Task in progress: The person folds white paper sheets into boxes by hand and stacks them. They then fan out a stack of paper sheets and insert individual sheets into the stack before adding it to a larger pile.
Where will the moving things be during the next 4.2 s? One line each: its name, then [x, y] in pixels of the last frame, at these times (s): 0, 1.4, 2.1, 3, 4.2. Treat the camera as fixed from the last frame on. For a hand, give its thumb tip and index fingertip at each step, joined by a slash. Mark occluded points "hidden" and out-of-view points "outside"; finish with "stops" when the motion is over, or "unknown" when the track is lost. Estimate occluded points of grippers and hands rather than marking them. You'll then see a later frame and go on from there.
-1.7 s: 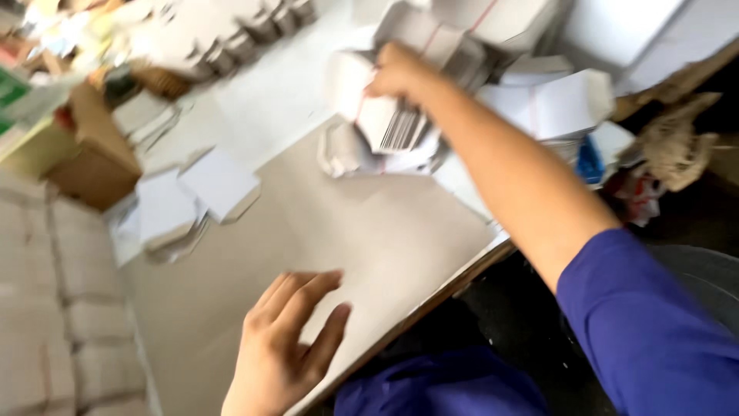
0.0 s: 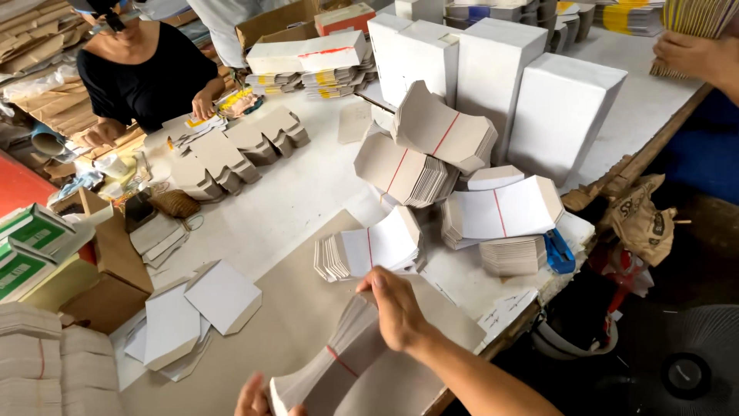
stack of flat white paper blanks: [335, 356] [335, 367] [338, 357] [328, 358] [247, 318]
red rubber band: [342, 361] [436, 256] stops
left hand: [307, 371]/[259, 351] outside/[292, 371] [312, 409]/[268, 371] [277, 396]/[254, 378] [186, 320]/[210, 304]
right hand: [378, 272]/[363, 288] [395, 327]/[390, 270] [378, 343]/[355, 291] [385, 289]/[368, 296] [286, 321]/[269, 321]

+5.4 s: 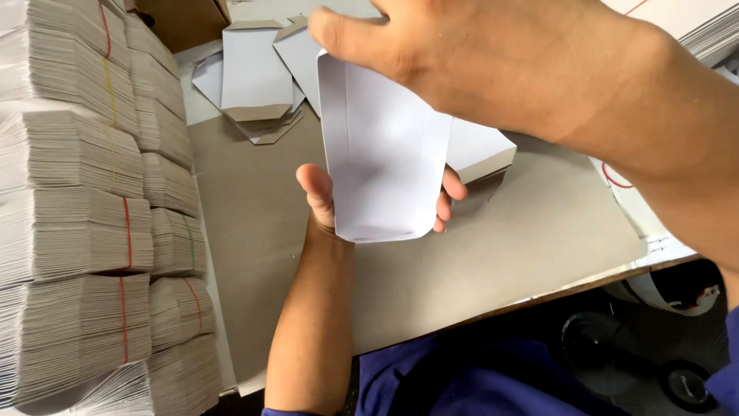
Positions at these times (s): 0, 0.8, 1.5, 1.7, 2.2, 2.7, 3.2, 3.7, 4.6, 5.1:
fanned stack of folded paper blanks: [383, 150] [351, 123] [339, 121] [343, 122] [335, 111] [373, 133] [436, 186] [392, 120] [408, 132] [449, 178]
left hand: [287, 173]/[430, 149] [278, 169]/[390, 103] [274, 189]/[387, 88] [273, 173]/[383, 91] [283, 187]/[381, 88] [341, 162]/[409, 107] [439, 191]/[473, 168] [373, 124]/[426, 93] [386, 131]/[436, 97] [460, 198]/[484, 176]

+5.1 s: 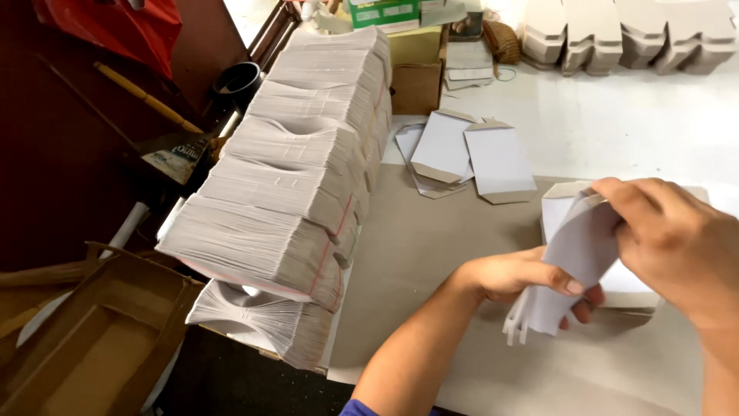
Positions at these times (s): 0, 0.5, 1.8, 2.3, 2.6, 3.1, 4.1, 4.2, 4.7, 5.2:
fanned stack of folded paper blanks: [566, 263] [514, 236] [549, 247] [505, 241] [475, 194] [501, 208] [489, 197] [499, 195] [550, 229] [556, 237]
left hand: [571, 283]/[594, 278] [513, 224]/[542, 234] [539, 241]/[577, 230] [512, 226]/[539, 241] [467, 179]/[497, 183] [483, 194]/[530, 192] [491, 191]/[517, 186] [495, 190]/[519, 183] [539, 208]/[579, 211] [559, 231]/[585, 235]
right hand: [633, 212]/[611, 175] [586, 220]/[589, 173] [584, 238]/[569, 191] [589, 219]/[592, 181] [567, 294]/[559, 267] [520, 288]/[524, 268] [594, 298]/[578, 262] [604, 302]/[586, 275] [580, 252]/[567, 218] [621, 179]/[616, 161]

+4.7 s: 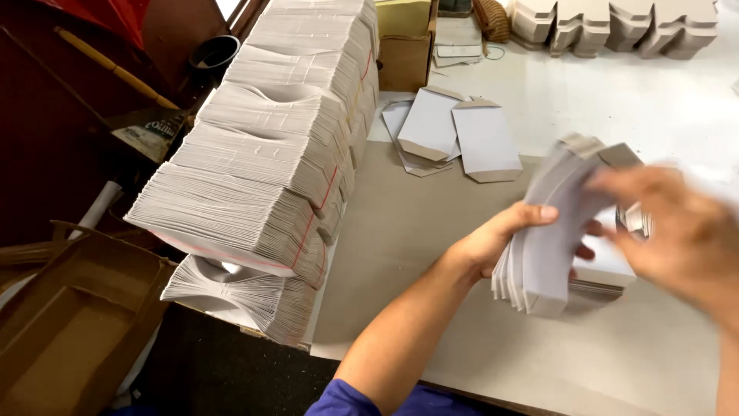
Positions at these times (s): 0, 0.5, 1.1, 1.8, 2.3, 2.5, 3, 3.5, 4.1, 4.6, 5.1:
fanned stack of folded paper blanks: [552, 225] [557, 234] [522, 181] [559, 222] [564, 232] [536, 192] [560, 214] [583, 258] [533, 196] [570, 239] [566, 243]
left hand: [543, 204]/[580, 208] [561, 228]/[584, 232] [520, 166]/[535, 164] [551, 207]/[589, 194] [576, 235]/[592, 227] [550, 196]/[555, 183] [552, 200]/[574, 186] [594, 255]/[620, 261] [526, 178]/[546, 182] [570, 227]/[604, 221] [577, 243]/[588, 239]
right hand: [581, 250]/[571, 215] [627, 177]/[625, 158] [631, 265]/[623, 248] [591, 232]/[584, 188] [643, 186]/[653, 163] [620, 258]/[618, 217] [606, 290]/[605, 272] [675, 205]/[672, 185] [618, 304]/[609, 277] [605, 269]/[596, 229] [643, 213]/[652, 181]

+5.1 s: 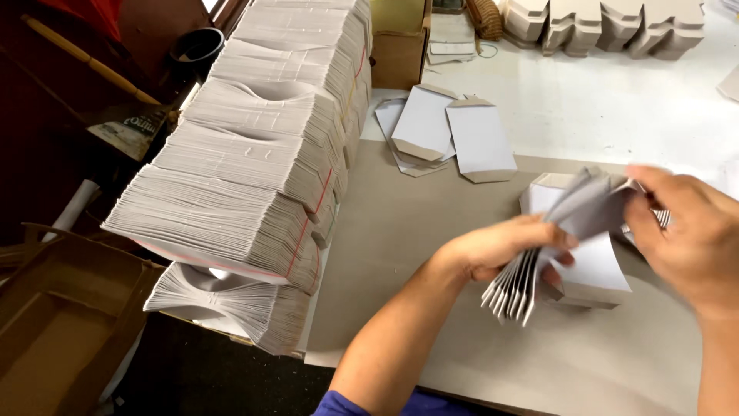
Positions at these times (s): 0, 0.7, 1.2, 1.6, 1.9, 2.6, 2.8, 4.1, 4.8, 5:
fanned stack of folded paper blanks: [552, 237] [508, 192] [533, 238] [526, 248] [539, 254] [488, 193] [519, 217] [503, 214] [517, 262] [478, 197]
left hand: [564, 236]/[573, 232] [504, 178]/[513, 177] [522, 217]/[556, 220] [532, 243]/[550, 240] [539, 238]/[556, 238] [481, 184]/[515, 174] [507, 205]/[538, 199] [500, 202]/[526, 193] [527, 256]/[543, 244] [488, 194]/[503, 193]
right hand: [626, 207]/[636, 176] [623, 276]/[670, 259] [570, 221]/[581, 178] [590, 189]/[591, 156] [590, 194]/[608, 169] [575, 294]/[578, 281] [549, 296]/[552, 273] [562, 293]/[564, 278] [590, 233]/[618, 197] [555, 280]/[557, 234]

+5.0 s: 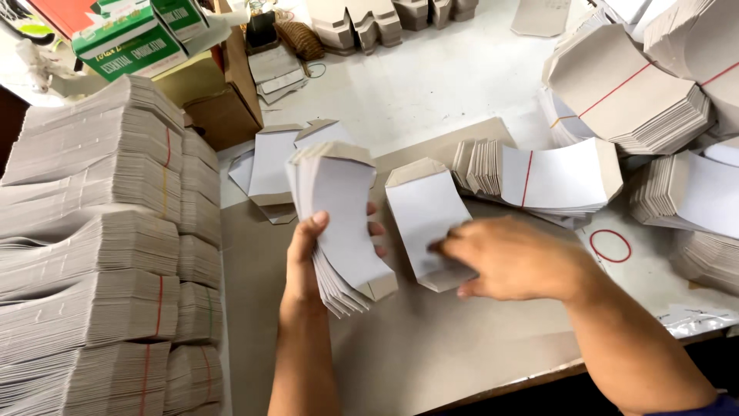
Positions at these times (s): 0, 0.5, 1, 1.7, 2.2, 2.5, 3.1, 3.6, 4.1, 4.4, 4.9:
fanned stack of folded paper blanks: [339, 225] [381, 242] [408, 286] [341, 224] [404, 257] [422, 284] [351, 228] [396, 256] [416, 292] [366, 262] [352, 238]
left hand: [337, 225]/[370, 203] [365, 240]/[398, 218] [409, 296]/[439, 243] [329, 227]/[355, 194] [389, 263]/[413, 217] [417, 296]/[450, 253] [338, 229]/[372, 206] [370, 257]/[416, 220] [419, 295]/[449, 263] [360, 253]/[399, 234] [330, 236]/[380, 211]
right hand: [445, 268]/[427, 224] [450, 302]/[440, 283] [454, 210]/[445, 188] [456, 270]/[459, 239] [439, 304]/[432, 275] [470, 208]/[459, 183] [461, 293]/[448, 273] [437, 361]/[471, 300] [466, 228]/[458, 210] [447, 269]/[447, 224] [455, 273]/[453, 256]

